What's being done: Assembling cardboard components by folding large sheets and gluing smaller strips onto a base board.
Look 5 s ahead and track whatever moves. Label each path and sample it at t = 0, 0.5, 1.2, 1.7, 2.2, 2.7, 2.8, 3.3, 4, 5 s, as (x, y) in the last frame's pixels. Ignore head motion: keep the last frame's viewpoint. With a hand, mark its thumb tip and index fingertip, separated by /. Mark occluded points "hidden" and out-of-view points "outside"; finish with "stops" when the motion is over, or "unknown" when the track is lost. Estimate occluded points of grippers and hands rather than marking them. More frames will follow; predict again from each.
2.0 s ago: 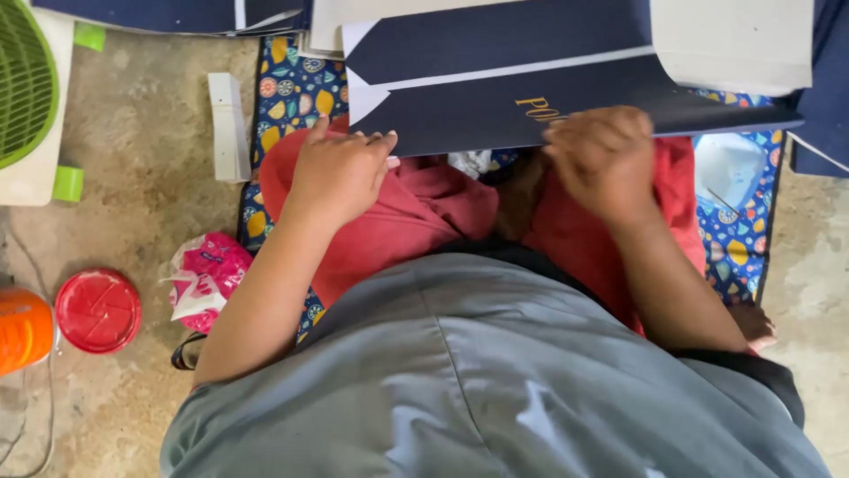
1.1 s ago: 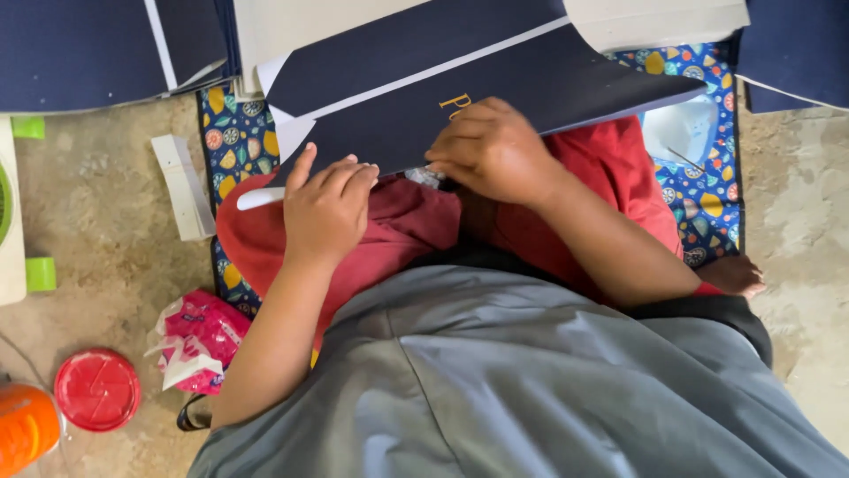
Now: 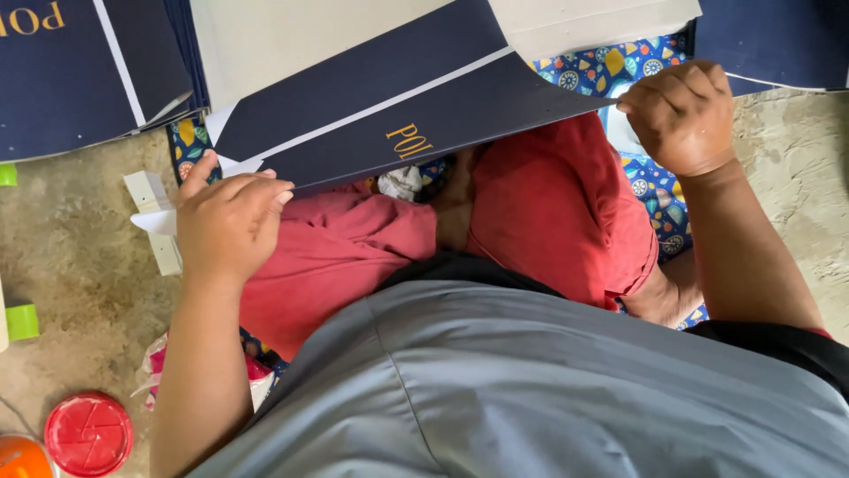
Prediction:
navy POLO paper bag: (391, 109) (415, 107) (410, 152) (372, 103) (337, 106) (252, 61) (187, 65) (117, 42) (88, 92) (88, 17)
white cardboard strip with two holes: hidden hidden (353, 169) hidden hidden hidden hidden hidden hidden (391, 122)
left hand: (278, 191)/(283, 190) (247, 183)/(251, 187) (249, 83)/(173, 63) (390, 165)/(388, 159) (362, 194)/(338, 152) (236, 157)/(178, 113) (113, 174)/(125, 159) (164, 172)/(170, 170) (198, 128)/(195, 127) (370, 181)/(360, 159)
right hand: (620, 88)/(630, 92) (707, 78)/(709, 81) (695, 218)/(686, 228) (460, 230)/(464, 238) (583, 73)/(596, 75) (506, 77)/(512, 72) (453, 56)/(453, 47) (282, 86)/(288, 58) (225, 95)/(222, 64) (447, 136)/(437, 111)

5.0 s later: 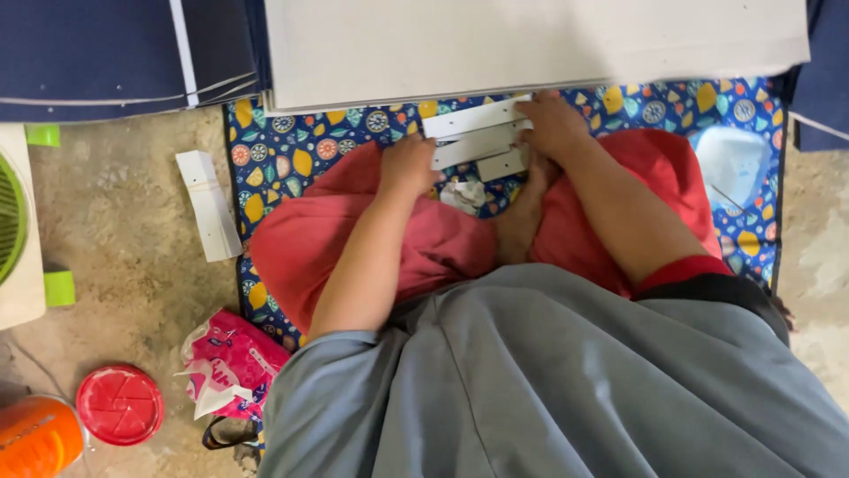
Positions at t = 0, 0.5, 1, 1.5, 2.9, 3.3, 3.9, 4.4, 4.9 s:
white cardboard strip with two holes: (475, 117) (488, 111) (563, 118) (812, 139) (831, 140) (826, 141) stops
small glue brush: (727, 199) (727, 199) (727, 199) (727, 199) (748, 167) (735, 170) (746, 156) (750, 153) (753, 156)
left hand: (437, 175)/(429, 149) (437, 166)/(441, 134) (501, 144)/(504, 123) (694, 156)/(707, 126) (717, 168)/(721, 139) (714, 170)/(715, 140) stops
right hand: (527, 136)/(519, 107) (516, 150)/(508, 111) (654, 90)/(663, 84) (749, 203)/(771, 192) (759, 163)/(761, 172) (756, 160)/(755, 185) (755, 161)/(761, 168) (758, 165)/(765, 162) (759, 169)/(764, 163)

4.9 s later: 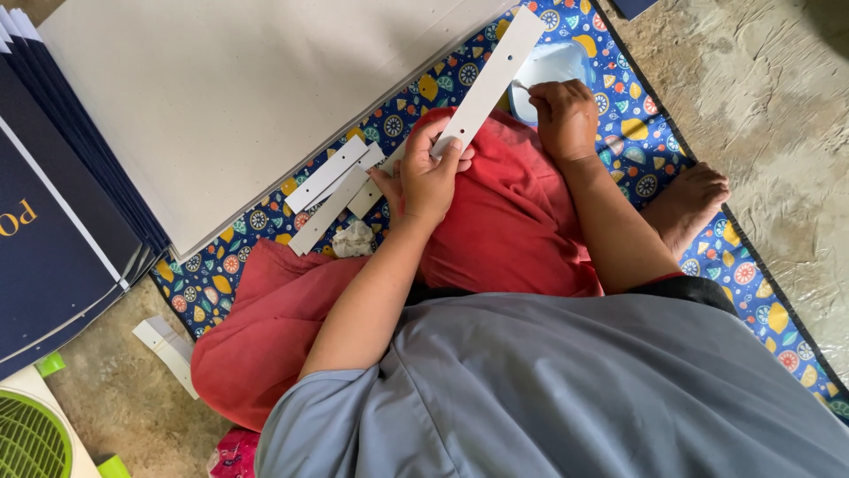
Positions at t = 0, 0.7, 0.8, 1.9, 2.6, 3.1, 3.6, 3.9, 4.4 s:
white cardboard strip with two holes: (488, 84) (460, 94) (457, 95) (420, 128) (422, 130) (421, 132) (419, 130) (417, 137) (425, 141)
small glue brush: (528, 90) (555, 68) (514, 91) (457, 154) (463, 133) (417, 191) (428, 180) (468, 132) (435, 162)
left hand: (460, 144)/(449, 120) (434, 155)/(423, 132) (426, 155)/(414, 130) (381, 190)/(373, 164) (380, 187)/(374, 159) (378, 188)/(371, 160) (377, 190)/(368, 166) (379, 193)/(369, 168) (383, 194)/(375, 169)
right hand: (535, 99)/(533, 94) (599, 73)/(608, 75) (556, 96)/(568, 98) (486, 153)/(501, 161) (503, 140)/(506, 135) (448, 192)/(449, 188) (456, 188)/(465, 192) (501, 131)/(516, 140) (464, 165)/(473, 168)

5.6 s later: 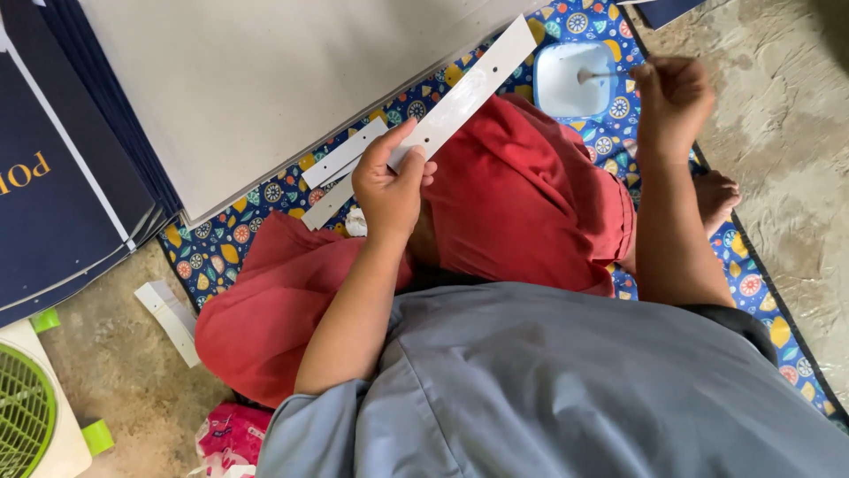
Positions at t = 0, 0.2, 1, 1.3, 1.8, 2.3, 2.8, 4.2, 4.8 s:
white cardboard strip with two holes: (462, 101) (466, 99) (446, 90) (469, 117) (476, 139) (471, 126) (467, 125) (516, 83) (506, 73)
small glue brush: (609, 74) (608, 94) (608, 110) stops
left hand: (420, 152)/(415, 123) (427, 149)/(422, 120) (404, 144)/(416, 129) (427, 161)/(432, 158) (435, 174)/(435, 172) (417, 155)/(391, 141) (414, 162)/(388, 137) (419, 143)/(413, 111) (425, 115)/(417, 85)
right hand: (642, 69)/(654, 66) (637, 90)/(645, 87) (655, 83)/(660, 74) (565, 120)/(590, 46) (542, 131)/(559, 75) (547, 129)/(571, 80) (546, 123)/(570, 62) (506, 99)/(504, 93) (496, 95)/(493, 87)

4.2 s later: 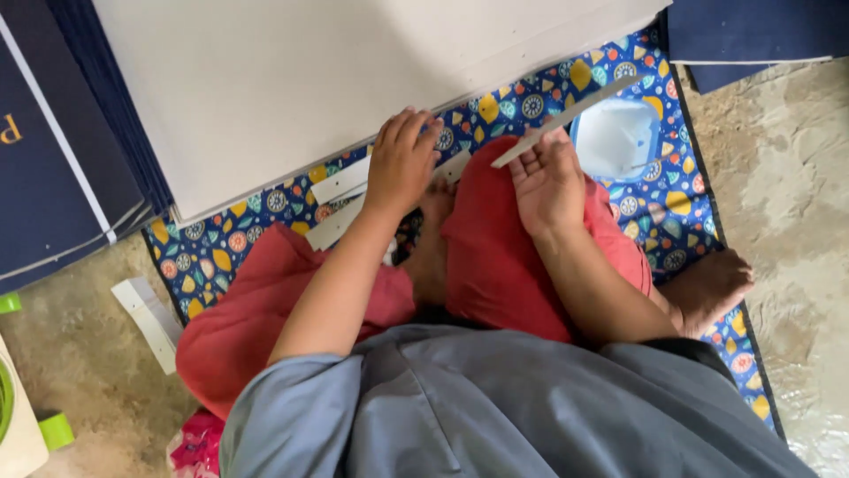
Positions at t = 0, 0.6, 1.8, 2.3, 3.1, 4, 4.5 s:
white cardboard strip with two holes: (565, 119) (556, 103) (637, 77) (498, 49) (480, 106) stops
large pale cardboard sheet: (338, 73) (338, 73) (335, 59) (332, 63) (337, 74) (346, 96) (346, 96)
left hand: (439, 153)/(440, 120) (445, 111)/(441, 75) (438, 118)/(441, 102) (441, 140)/(443, 132) (439, 132)/(440, 124) (444, 136)/(440, 117) (444, 138)/(439, 120)
right hand: (551, 136)/(549, 126) (542, 130)/(537, 115) (600, 85)/(623, 90) (522, 84)/(519, 44) (507, 106)/(489, 88) (512, 112)/(496, 86) (527, 77)/(532, 68)

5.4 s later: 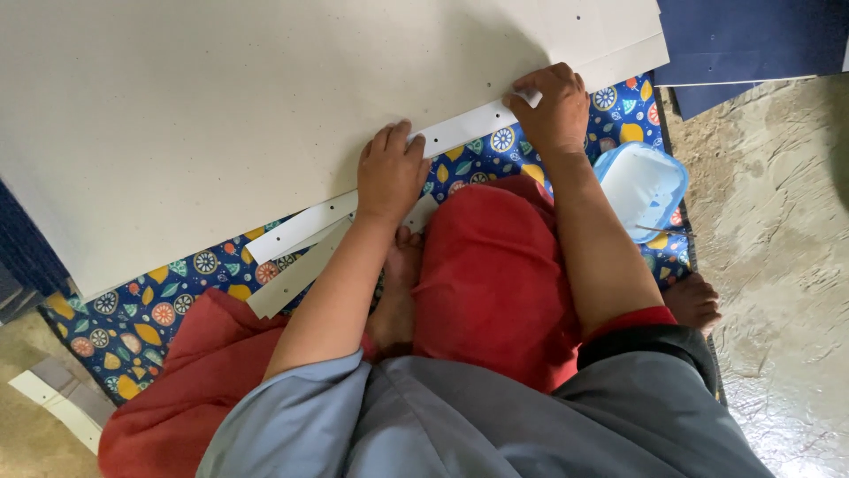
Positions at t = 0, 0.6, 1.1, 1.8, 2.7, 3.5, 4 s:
white cardboard strip with two holes: (467, 126) (466, 128) (465, 128) (463, 113) (456, 109) stops
left hand: (425, 159)/(417, 140) (426, 160)/(418, 140) (424, 159)/(417, 140) (422, 148)/(413, 130) (421, 145)/(427, 116) stops
right hand: (512, 99)/(518, 92) (510, 101)/(520, 92) (510, 99)/(521, 92) (528, 87)/(530, 84) (514, 107)/(497, 87) (517, 103)/(500, 87) (505, 115)/(478, 90)

